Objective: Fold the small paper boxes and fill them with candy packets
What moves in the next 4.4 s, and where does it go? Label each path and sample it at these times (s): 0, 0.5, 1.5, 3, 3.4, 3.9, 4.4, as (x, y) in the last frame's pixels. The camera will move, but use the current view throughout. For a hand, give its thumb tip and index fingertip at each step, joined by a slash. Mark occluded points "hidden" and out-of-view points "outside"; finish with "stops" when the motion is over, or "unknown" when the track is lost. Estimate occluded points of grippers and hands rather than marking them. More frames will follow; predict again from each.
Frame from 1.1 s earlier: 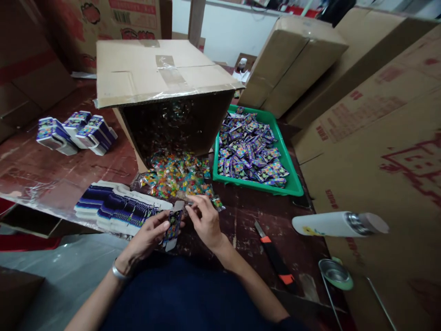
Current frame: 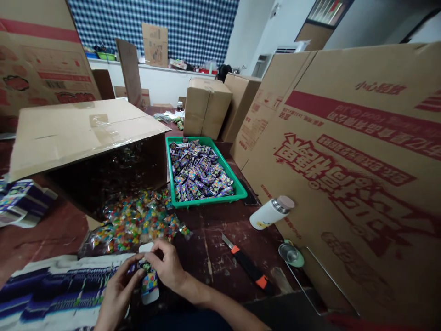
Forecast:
small purple printed paper box: (148, 276) (130, 294) (117, 329) (138, 292) (137, 294) (135, 294) hidden
small purple printed paper box: hidden hidden (107, 289) hidden hidden hidden (117, 287)
clear packet of colorful candy: (185, 232) (185, 232) (177, 240) hidden hidden hidden hidden
left hand: (186, 271)/(184, 259) (181, 270)/(175, 259) (161, 325)/(172, 307) (189, 269)/(187, 260) (187, 270)/(177, 260) (186, 270)/(185, 259) (159, 289)/(157, 278)
right hand: (188, 257)/(191, 261) (179, 262)/(186, 258) (223, 232)/(224, 232) (193, 258)/(192, 262) (186, 260)/(192, 258) (188, 259)/(192, 263) (231, 201)/(232, 199)

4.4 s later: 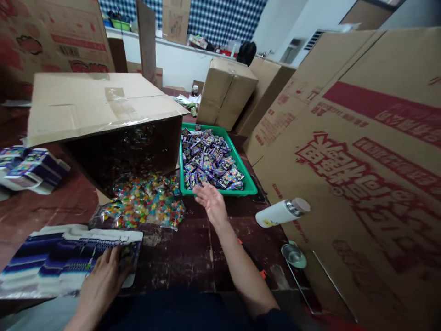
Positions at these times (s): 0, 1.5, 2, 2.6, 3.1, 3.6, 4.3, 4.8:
small purple printed paper box: (128, 257) (108, 286) (119, 279) (119, 274) (107, 299) (126, 270) (135, 276) (127, 281)
left hand: (165, 262)/(163, 252) (172, 272)/(179, 256) (181, 266)/(186, 244) (196, 255)/(185, 243) (186, 271)/(194, 251) (187, 248)/(181, 240) (189, 254)/(188, 241) (187, 254)/(180, 241)
right hand: (243, 190)/(243, 189) (187, 239)/(187, 235) (185, 251)/(186, 231) (189, 242)/(188, 248) (186, 255)/(194, 254) (193, 239)/(194, 236) (193, 241)/(193, 243) (188, 243)/(192, 235)

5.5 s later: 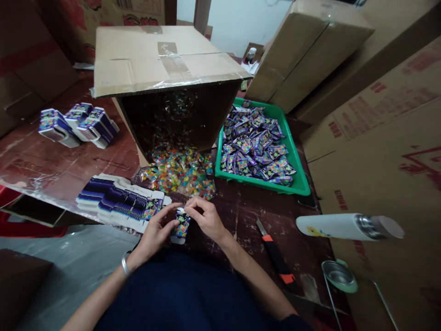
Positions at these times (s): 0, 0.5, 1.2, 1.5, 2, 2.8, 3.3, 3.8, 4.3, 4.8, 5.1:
small purple printed paper box: (181, 226) (168, 242) (191, 216) (188, 211) (188, 219) (198, 210) hidden hidden hidden hidden hidden
small purple printed paper box: (152, 209) (152, 209) (152, 209) (152, 209) (152, 209) (152, 209) (165, 210) (152, 218) (154, 219) (172, 227) (178, 226)
left hand: (219, 223)/(221, 209) (202, 243)/(213, 226) (230, 223)/(228, 214) (227, 216)/(222, 199) (228, 218)/(220, 206) (224, 220)/(223, 206) (197, 219)/(195, 206) (195, 221)/(192, 205) (197, 216)/(194, 215) (213, 232)/(224, 214) (222, 226)/(224, 222)
right hand: (224, 212)/(226, 218) (250, 196)/(243, 189) (237, 202)/(238, 206) (232, 209)/(232, 202) (229, 208)/(233, 209) (240, 207)/(241, 209) (245, 198)/(244, 198) (201, 201)/(199, 192) (212, 202)/(216, 204) (222, 222)/(218, 204) (222, 225)/(229, 217)

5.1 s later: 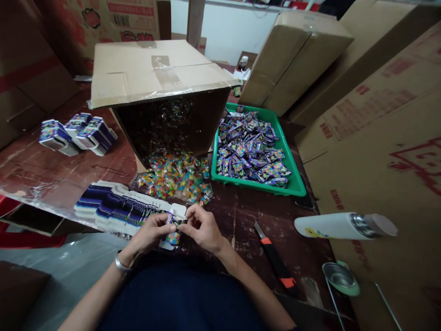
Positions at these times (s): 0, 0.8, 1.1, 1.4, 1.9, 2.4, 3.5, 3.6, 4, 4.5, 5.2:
small purple printed paper box: (173, 230) (183, 227) (181, 228) (178, 230) (187, 224) (160, 247) (184, 221) (182, 222) (182, 221) (208, 189) hidden
small purple printed paper box: hidden hidden hidden hidden hidden (163, 215) (163, 215) (163, 215) (163, 215) (163, 215) (154, 225)
left hand: (218, 229)/(220, 226) (220, 228)/(218, 216) (219, 227)/(212, 215) (219, 229)/(217, 212) (219, 226)/(210, 219) (195, 250)/(198, 243) (225, 223)/(219, 212) (224, 222)/(216, 210) (221, 224)/(219, 208) (209, 218)/(206, 204) (196, 223)/(193, 221)
right hand: (218, 229)/(225, 220) (224, 216)/(224, 220) (220, 218)/(225, 218) (222, 214)/(226, 218) (224, 220)/(224, 212) (235, 191)/(233, 193) (227, 211)/(228, 211) (226, 210)/(229, 207) (223, 209)/(228, 213) (258, 189)/(259, 193) (214, 210)/(213, 210)

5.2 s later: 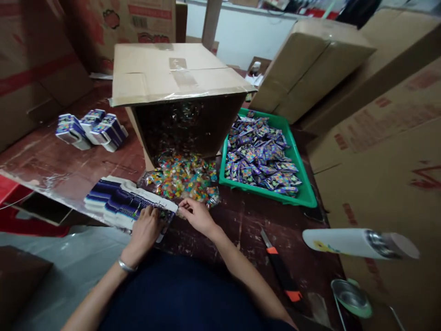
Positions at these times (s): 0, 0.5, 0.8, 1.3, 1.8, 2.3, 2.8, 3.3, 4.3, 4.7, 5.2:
small purple printed paper box: (164, 221) (163, 219) (169, 226) (180, 230) (166, 241) (186, 222) (189, 227) (190, 228) (187, 207) (200, 212) (201, 212)
clear packet of colorful candy: hidden hidden hidden hidden hidden hidden hidden (213, 196) (213, 196) (205, 201) hidden
left hand: (202, 221)/(199, 219) (202, 222)/(198, 215) (208, 220)/(203, 223) (214, 229)/(226, 222) (224, 229)/(227, 227) (227, 222)/(225, 206) (227, 224)/(221, 210) (226, 229)/(227, 213) (219, 215)/(218, 212) (232, 224)/(232, 218) (235, 219)/(230, 203)
right hand: (221, 210)/(220, 210) (214, 214)/(214, 208) (219, 211)/(222, 214) (233, 212)/(232, 213) (230, 225)/(237, 220) (234, 214)/(235, 206) (231, 215)/(234, 216) (230, 215)/(233, 221) (256, 201)/(252, 200) (246, 207)/(247, 204) (239, 212)/(239, 205)

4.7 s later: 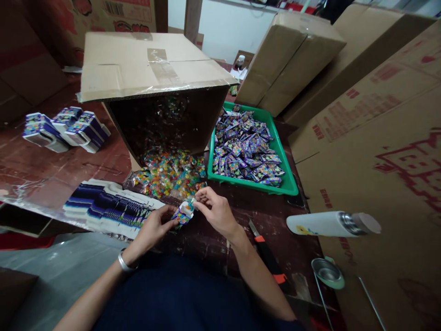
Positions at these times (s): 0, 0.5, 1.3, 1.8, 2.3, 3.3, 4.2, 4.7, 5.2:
small purple printed paper box: (183, 214) (182, 215) (183, 220) (201, 200) hidden hidden hidden hidden hidden
small purple printed paper box: hidden hidden hidden hidden (158, 216) (156, 227) (181, 210) (189, 214) (171, 225)
left hand: (221, 222)/(221, 216) (223, 217)/(218, 201) (222, 222)/(222, 205) (219, 220)/(218, 204) (195, 225)/(193, 221) (200, 227)/(195, 231) (213, 216)/(209, 213) (216, 222)/(214, 212) (210, 220)/(205, 212)
right hand: (234, 205)/(234, 201) (227, 210)/(227, 203) (225, 208)/(230, 211) (249, 201)/(249, 200) (295, 177)/(293, 178) (209, 209)/(214, 212) (218, 212)/(218, 212) (218, 211)/(218, 215) (212, 213)/(217, 212)

